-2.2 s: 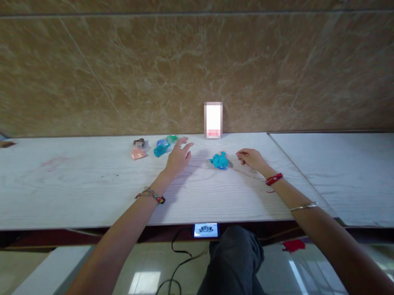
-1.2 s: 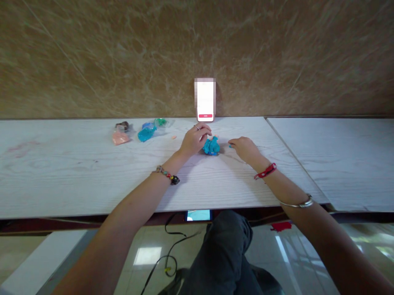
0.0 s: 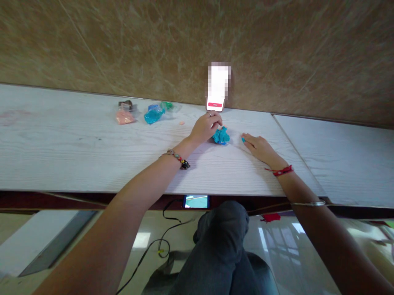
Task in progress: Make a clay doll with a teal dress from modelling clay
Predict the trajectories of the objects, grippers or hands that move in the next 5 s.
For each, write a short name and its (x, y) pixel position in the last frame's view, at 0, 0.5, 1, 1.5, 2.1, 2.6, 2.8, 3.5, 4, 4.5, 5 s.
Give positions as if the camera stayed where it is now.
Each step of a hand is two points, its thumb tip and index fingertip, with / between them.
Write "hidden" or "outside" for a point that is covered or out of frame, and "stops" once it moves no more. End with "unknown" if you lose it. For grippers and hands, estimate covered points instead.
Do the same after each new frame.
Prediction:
plastic bag of teal clay: (153, 116) (153, 116) (153, 116) (153, 116) (138, 117) stops
left hand: (216, 123)/(221, 129) (216, 125)/(221, 129) (217, 126)/(222, 130) (209, 116)/(214, 117) (154, 106)/(147, 109) (158, 110)/(164, 110) (163, 111)/(171, 112) (186, 115)/(189, 117) (188, 124)/(193, 122) (172, 117)/(177, 114) (213, 130)/(218, 133)
right hand: (245, 144)/(239, 138) (242, 142)/(238, 137) (242, 141)/(238, 139) (242, 141)/(237, 141) (245, 141)/(238, 140) (244, 141)/(239, 140) (243, 141)/(238, 139) (242, 145)/(235, 138) (239, 150)/(231, 142) (242, 143)/(238, 140) (242, 144)/(234, 141)

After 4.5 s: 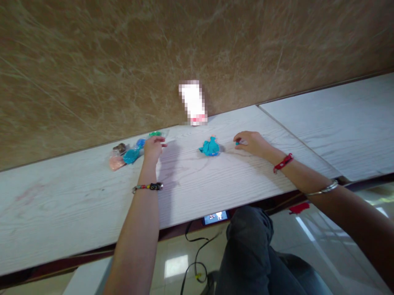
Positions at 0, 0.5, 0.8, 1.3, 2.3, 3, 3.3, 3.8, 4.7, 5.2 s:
small teal clay piece: (238, 143) (235, 144) (236, 147) (234, 143) (237, 148) (233, 153) (231, 155) (228, 161) hidden hidden
left hand: (161, 145)/(165, 140) (201, 144)/(208, 145) (205, 147)/(212, 148) (206, 148)/(213, 149) (203, 146)/(209, 147) (202, 145)/(208, 146) stops
right hand: (235, 146)/(231, 143) (236, 147)/(227, 145) (236, 149)/(227, 146) (234, 145)/(227, 143) (234, 151)/(231, 152) (232, 155)/(224, 154) (233, 151)/(225, 144) (228, 162)/(224, 163) (225, 164)/(216, 163) (229, 164)/(220, 165)

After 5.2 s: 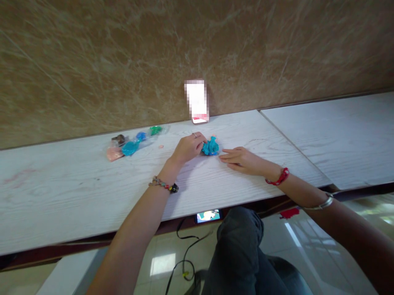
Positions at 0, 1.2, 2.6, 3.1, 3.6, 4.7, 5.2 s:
small teal clay piece: hidden (224, 160) (225, 161) (224, 160) (223, 160) (229, 146) (226, 151)
left hand: (200, 143)/(206, 145) (198, 142)/(204, 145) (198, 143)/(203, 145) (208, 149)/(212, 152) (211, 151)/(214, 155) (223, 151)/(222, 153) (219, 154)/(221, 155)
right hand: (227, 165)/(218, 165) (228, 166)/(219, 160) (231, 164)/(221, 157) (225, 159)/(221, 161) (226, 161)/(221, 160) (236, 140)/(235, 141) (229, 147)/(226, 147)

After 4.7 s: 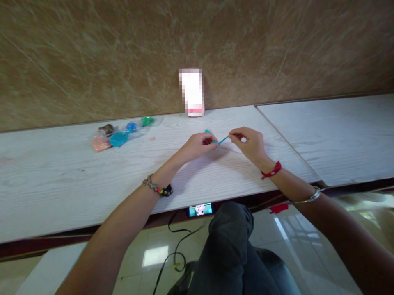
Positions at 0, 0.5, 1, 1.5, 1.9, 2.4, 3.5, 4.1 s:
small teal clay piece: (223, 140) (219, 145) (226, 136) (237, 129) (222, 148) (223, 150) (223, 151) (223, 146)
left hand: (217, 144)/(216, 147) (212, 148)/(214, 149) (219, 143)/(220, 149) (197, 147)/(198, 152) (192, 150)/(191, 144) (185, 142)/(187, 143) (180, 140)/(183, 141) (179, 138)/(181, 140)
right hand: (230, 134)/(229, 135) (222, 141)/(220, 141) (230, 133)/(230, 135) (236, 126)/(234, 129) (224, 149)/(217, 150) (226, 154)/(218, 149) (227, 160)/(218, 150) (228, 158)/(219, 144)

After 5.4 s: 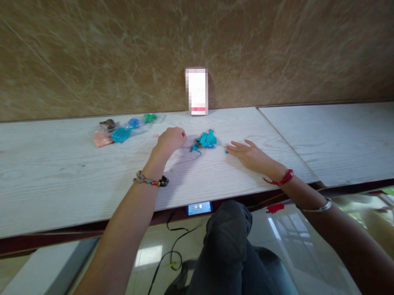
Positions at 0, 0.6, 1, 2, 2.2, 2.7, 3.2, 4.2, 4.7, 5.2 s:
small teal clay piece: (227, 152) (227, 149) (227, 148) (224, 147) (226, 147) (232, 146) (233, 144) (227, 151) (229, 153) (231, 152)
left hand: (183, 138)/(185, 140) (183, 138)/(185, 139) (183, 137)/(185, 140) (184, 137)/(187, 137) (186, 134)/(187, 137) (184, 135)/(186, 138) (185, 134)/(187, 137) (222, 152)/(222, 155) (217, 149)/(217, 155) (222, 158)/(228, 157)
right hand: (240, 156)/(224, 153) (239, 156)/(224, 149) (238, 155)/(223, 152) (234, 152)/(220, 146) (232, 152)/(223, 148) (234, 151)/(224, 147) (232, 148)/(232, 141) (229, 152)/(225, 152) (231, 152)/(227, 155) (234, 151)/(228, 152)

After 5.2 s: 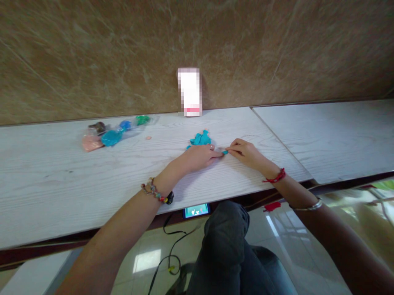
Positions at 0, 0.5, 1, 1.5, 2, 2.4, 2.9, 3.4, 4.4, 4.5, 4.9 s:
small teal clay piece: (225, 152) (222, 154) (223, 153) (223, 154) (224, 154) (224, 153) (225, 153) (224, 153) (224, 152) (223, 153) (205, 137)
left hand: (216, 158)/(223, 157) (209, 148)/(215, 148) (209, 153)/(212, 153) (210, 153)/(213, 155) (211, 154)/(215, 156) (213, 157)/(212, 160) (214, 159)/(217, 160) (214, 160)/(220, 158) (215, 159)/(221, 158) (213, 156)/(220, 154) (198, 140)/(203, 138)
right hand: (229, 151)/(222, 152) (229, 158)/(220, 157) (229, 159)/(221, 156) (227, 158)/(219, 153) (229, 156)/(218, 157) (226, 155)/(219, 154) (232, 150)/(221, 150) (235, 152)/(221, 153) (229, 154)/(220, 145) (227, 154)/(220, 145) (223, 150)/(218, 153)

